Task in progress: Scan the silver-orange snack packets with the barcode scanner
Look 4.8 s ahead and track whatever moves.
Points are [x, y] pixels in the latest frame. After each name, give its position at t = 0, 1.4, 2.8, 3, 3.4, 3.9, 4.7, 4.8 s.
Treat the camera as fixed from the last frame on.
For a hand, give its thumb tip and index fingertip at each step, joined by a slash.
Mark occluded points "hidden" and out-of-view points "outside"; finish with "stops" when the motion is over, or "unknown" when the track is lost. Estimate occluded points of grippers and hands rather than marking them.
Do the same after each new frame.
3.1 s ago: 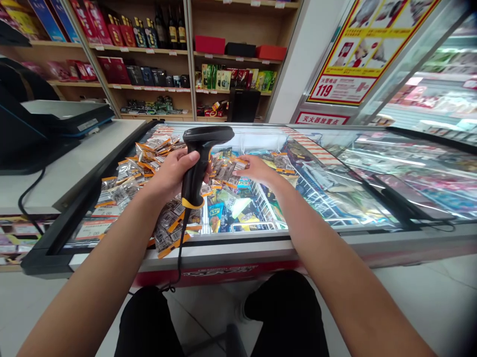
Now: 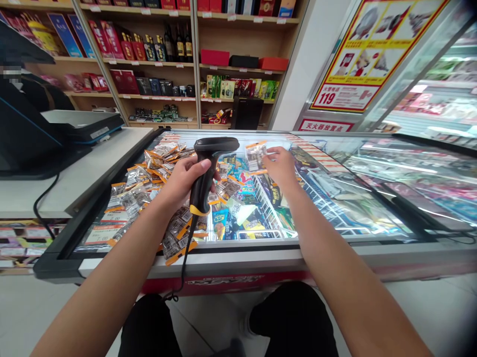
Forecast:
black and yellow barcode scanner: [205, 172] [210, 180] [207, 174] [213, 182] [203, 169] [197, 162] [212, 188] [214, 189]
silver-orange snack packet: hidden hidden [241, 149] [241, 148] [248, 158] hidden hidden hidden
left hand: [213, 160]/[214, 169] [221, 172]/[216, 181] [217, 163]/[215, 173] [223, 171]/[219, 181] [210, 153]/[211, 168] [199, 142]/[204, 158] [226, 179]/[219, 187] [227, 184]/[220, 190]
right hand: [264, 157]/[267, 154] [245, 168]/[245, 164] [239, 164]/[244, 153] [240, 165]/[243, 154] [258, 160]/[255, 152] [239, 168]/[241, 168] [250, 157]/[260, 155] [248, 157]/[258, 155]

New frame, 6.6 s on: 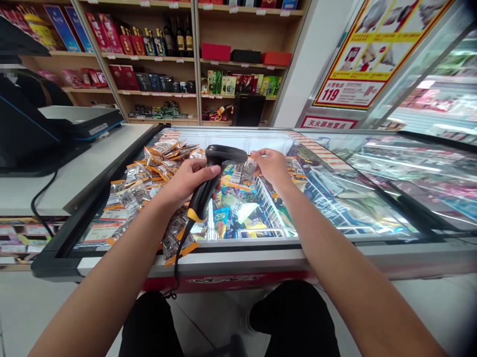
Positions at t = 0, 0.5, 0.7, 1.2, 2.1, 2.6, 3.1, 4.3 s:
black and yellow barcode scanner: [209, 177] [202, 165] [194, 158] [196, 161] [203, 166] [213, 178] [188, 155] [195, 158]
silver-orange snack packet: [244, 172] [264, 166] [268, 168] hidden hidden hidden hidden hidden
silver-orange snack packet: hidden hidden [215, 165] [215, 167] [227, 162] [241, 147] hidden hidden
left hand: [222, 167]/[216, 178] [210, 148]/[209, 164] [197, 135]/[201, 154] [203, 141]/[203, 158] [211, 150]/[209, 164] [226, 168]/[219, 179] [191, 132]/[198, 151] [199, 137]/[203, 157]
right hand: [248, 151]/[254, 159] [273, 147]/[276, 153] [273, 147]/[277, 145] [220, 175]/[223, 179] [226, 173]/[234, 146] [234, 165]/[253, 134] unknown

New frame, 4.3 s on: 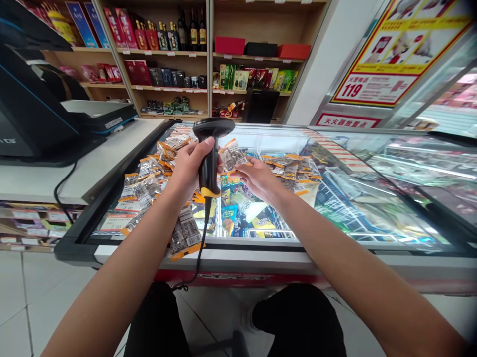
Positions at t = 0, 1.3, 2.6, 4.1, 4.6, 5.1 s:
black and yellow barcode scanner: [209, 154] [203, 147] [220, 170] [213, 161] [224, 177] [223, 171]
silver-orange snack packet: [186, 236] [183, 233] [238, 175] hidden hidden hidden
silver-orange snack packet: hidden hidden hidden [231, 177] [247, 163] [264, 149]
left hand: [215, 132]/[216, 153] [189, 127]/[215, 142] [235, 158]/[226, 171] [222, 143]/[219, 160] [240, 165]/[230, 178] [235, 156]/[230, 171]
right hand: [231, 165]/[238, 159] [191, 213]/[199, 204] [236, 164]/[244, 171] [228, 182]/[233, 170] unknown

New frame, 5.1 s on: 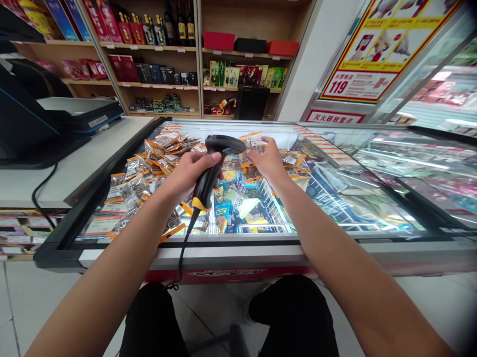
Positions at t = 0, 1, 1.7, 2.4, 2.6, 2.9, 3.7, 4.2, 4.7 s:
black and yellow barcode scanner: [211, 168] [192, 149] [201, 162] [207, 182] [206, 182] [196, 155] [190, 149] [207, 177] [200, 159]
silver-orange snack packet: hidden hidden [229, 164] [245, 153] [247, 152] [259, 155] hidden hidden hidden
silver-orange snack packet: hidden hidden hidden hidden hidden hidden [209, 179] [248, 152] [261, 156]
left hand: [223, 152]/[218, 168] [195, 126]/[201, 144] [211, 145]/[208, 161] [226, 178]/[212, 182] [225, 176]/[212, 182] [198, 138]/[203, 153] [190, 127]/[202, 146] [225, 169]/[214, 178] [209, 144]/[206, 159]
right hand: [245, 149]/[254, 135] [244, 160]/[245, 153] [234, 151]/[240, 154] [246, 144]/[252, 148] [247, 144]/[253, 148] [266, 144]/[272, 137] [207, 185]/[209, 177] [249, 147]/[251, 144] [270, 141]/[270, 130]

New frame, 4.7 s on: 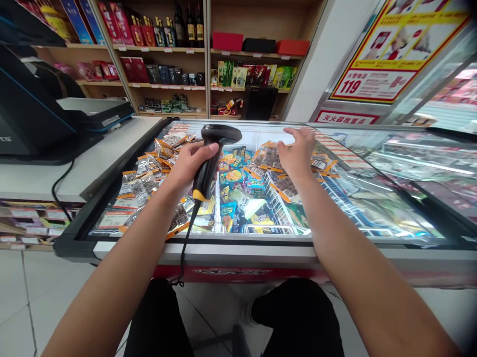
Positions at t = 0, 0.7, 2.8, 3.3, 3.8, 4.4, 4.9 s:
black and yellow barcode scanner: [209, 159] [197, 147] [226, 171] [227, 169] [214, 155] [203, 149] [218, 161]
silver-orange snack packet: hidden hidden hidden hidden hidden [225, 164] [242, 152]
left hand: [219, 144]/[216, 158] [195, 121]/[208, 137] [238, 154]/[234, 170] [236, 148]/[234, 169] [217, 134]/[221, 152] [202, 126]/[209, 145] [224, 141]/[223, 159]
right hand: [278, 142]/[279, 131] [215, 164]/[213, 159] unknown

